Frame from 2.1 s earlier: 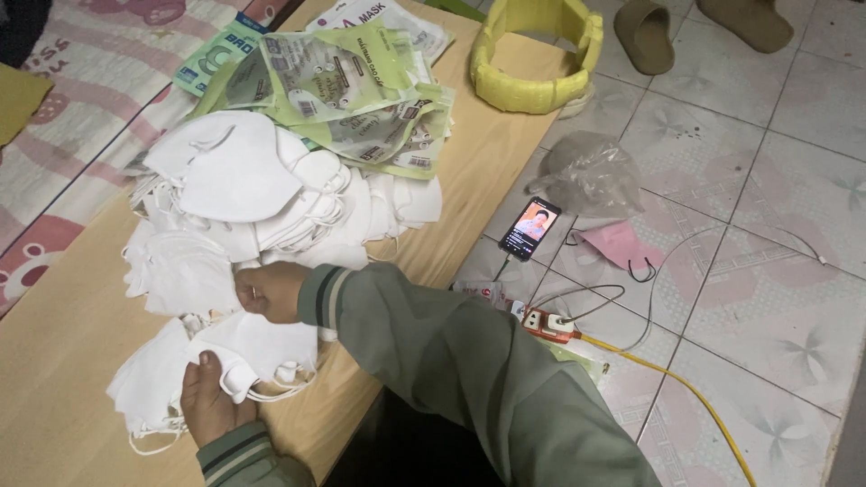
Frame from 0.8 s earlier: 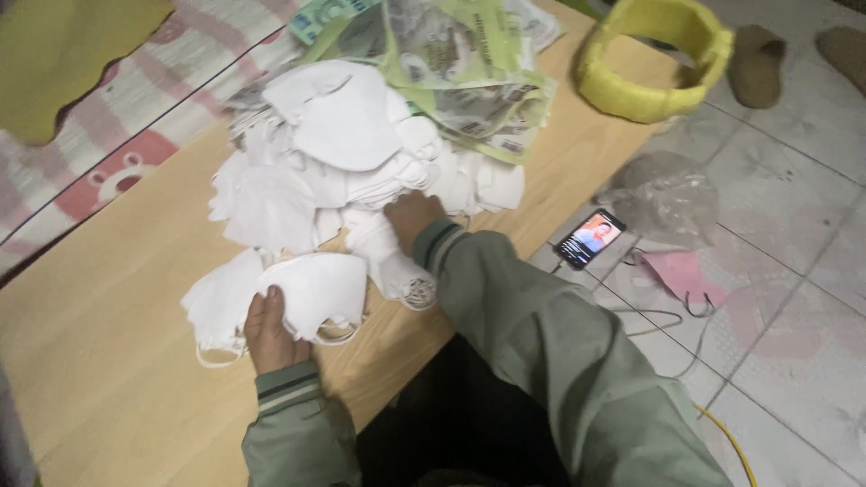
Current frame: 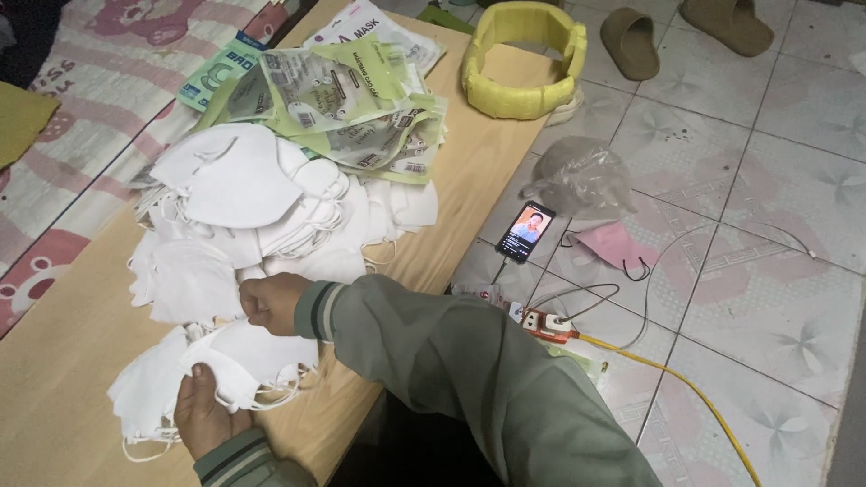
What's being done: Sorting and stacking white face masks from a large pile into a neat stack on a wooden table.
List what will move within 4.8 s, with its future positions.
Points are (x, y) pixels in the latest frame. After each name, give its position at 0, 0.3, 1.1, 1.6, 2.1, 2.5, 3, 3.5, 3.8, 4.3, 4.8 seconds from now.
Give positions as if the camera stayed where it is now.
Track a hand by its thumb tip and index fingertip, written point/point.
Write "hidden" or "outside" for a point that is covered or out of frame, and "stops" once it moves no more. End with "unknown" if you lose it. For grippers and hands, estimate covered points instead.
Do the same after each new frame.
white face mask: (322, 266) (322, 266) (322, 266) (322, 266) (292, 301) (283, 314) (266, 365) (263, 364) (260, 353) (260, 353) hidden
white face mask: hidden hidden hidden hidden hidden hidden (296, 284) (296, 284) (296, 284) (284, 303) (243, 349)
left hand: (196, 367)/(205, 366) (201, 368)/(218, 356) (193, 374)/(206, 360) (194, 372)/(203, 361) (193, 372)/(203, 362) (195, 371)/(206, 366) (210, 365)/(224, 352) (227, 364)/(225, 351) (218, 365)/(190, 355) (225, 364)/(210, 350) (202, 363)/(199, 354)
right hand: (257, 321)/(255, 316) (250, 328)/(250, 325) (311, 286)/(310, 283) (309, 282)/(309, 281) (316, 284)/(316, 283) (280, 297)/(267, 276) (260, 354)/(246, 331) (238, 349)/(240, 323) (305, 288)/(302, 281) (319, 279)/(311, 269) (278, 312)/(271, 294)

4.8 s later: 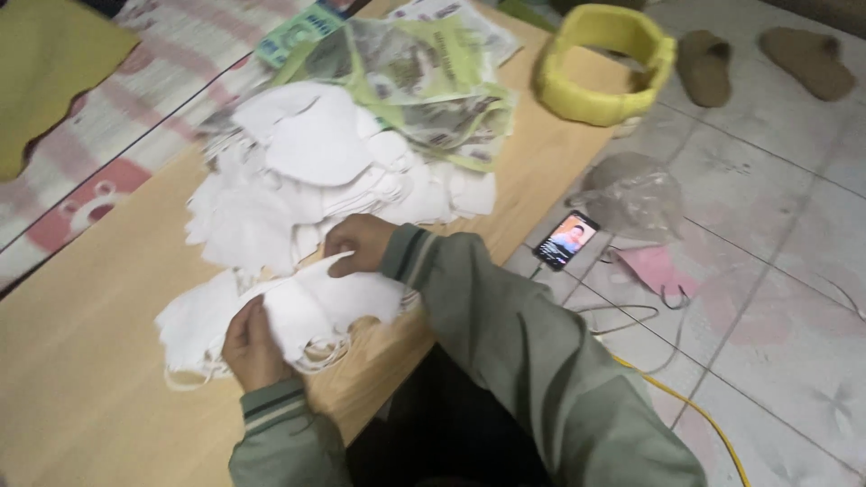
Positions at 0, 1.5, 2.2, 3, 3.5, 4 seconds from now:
white face mask: (332, 295) (308, 306) (308, 306) hidden hidden hidden
white face mask: hidden (376, 265) (376, 265) (350, 289) (334, 282) (327, 291)
left hand: (256, 308)/(254, 299) (283, 308)/(277, 305) (271, 307)/(263, 311) (288, 305)/(289, 306) (282, 304)/(289, 312) (285, 308)/(289, 303)
right hand: (332, 274)/(328, 256) (396, 254)/(394, 229) (393, 251)/(387, 232) (367, 263)/(361, 247) (348, 253)/(350, 237) (342, 262)/(342, 245)

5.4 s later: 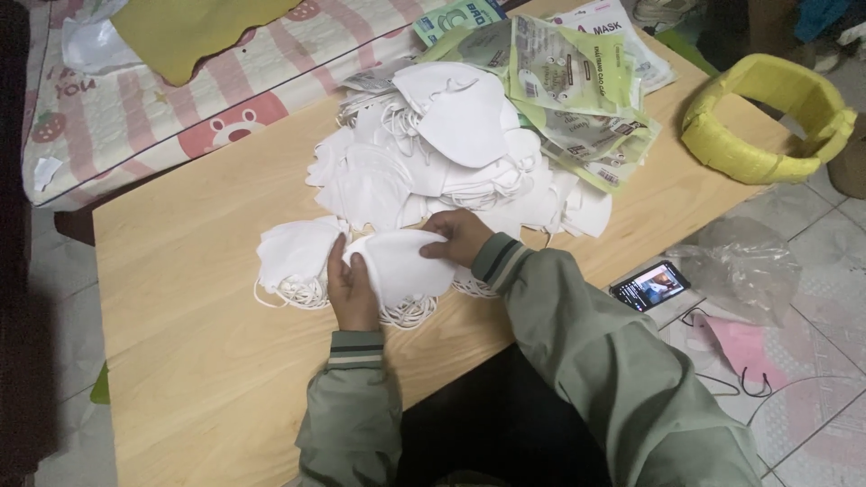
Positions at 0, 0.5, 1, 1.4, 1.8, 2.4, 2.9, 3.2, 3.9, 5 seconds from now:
white face mask: hidden (446, 248) (432, 230) (397, 275) (386, 280) (399, 272) (399, 272) (399, 272) hidden hidden
white face mask: hidden hidden hidden hidden (526, 235) (526, 235) (526, 235) (496, 235) (415, 279) (382, 268)
left hand: (354, 256)/(338, 234) (366, 261)/(362, 245) (348, 263)/(346, 248) (329, 257)/(352, 258) (354, 266)/(359, 263) (360, 268)/(356, 265) (353, 268)/(344, 254) (350, 266)/(345, 259) (347, 266)/(355, 260) (355, 267)/(357, 261)
right hand: (424, 251)/(423, 236) (449, 237)/(446, 216) (444, 210)/(442, 209) (389, 267)/(379, 239) (370, 267)/(362, 237) (457, 224)/(458, 222) (457, 220)/(458, 217) (460, 217)/(460, 217) (397, 272)/(394, 250) (455, 229)/(455, 226)

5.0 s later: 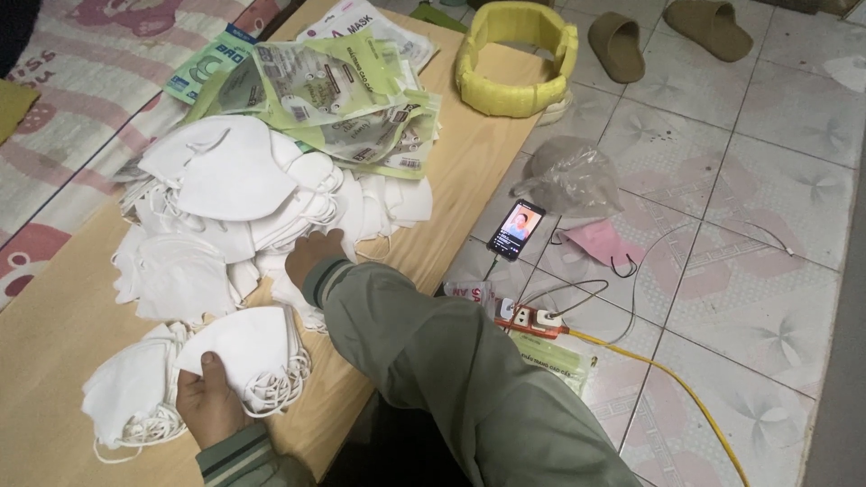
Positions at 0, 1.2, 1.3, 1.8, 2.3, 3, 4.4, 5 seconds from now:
white face mask: (288, 281) (247, 359) (251, 355) (254, 345) (254, 345) hidden hidden hidden
white face mask: hidden (301, 273) (301, 273) (301, 273) (278, 290) (249, 354) (253, 351) hidden
white face mask: hidden hidden hidden hidden hidden (311, 261) (289, 284) (261, 334)
left hand: (209, 360)/(211, 352) (214, 358)/(217, 353) (216, 357)/(214, 350) (225, 362)/(196, 345) (218, 359)/(218, 350) (200, 362)/(211, 374) (205, 359)/(200, 359) (210, 346)/(210, 336)
right hand: (307, 269)/(308, 265) (242, 372)/(229, 321) (229, 335)/(240, 299) (310, 266)/(312, 263) (283, 262)/(272, 254) (253, 307)/(261, 305) (319, 266)/(311, 268) (283, 320)/(281, 310)

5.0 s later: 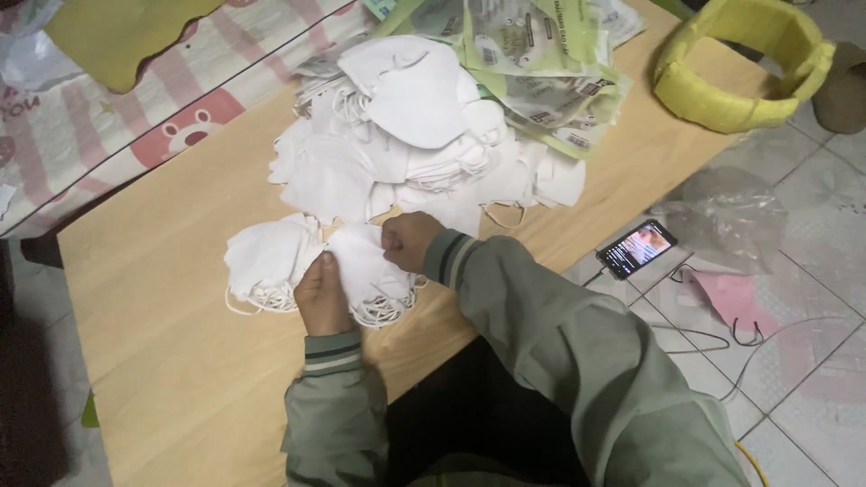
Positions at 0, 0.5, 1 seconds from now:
right hand: (388, 257)/(388, 247) (439, 220)/(435, 211) (433, 212)/(434, 217)

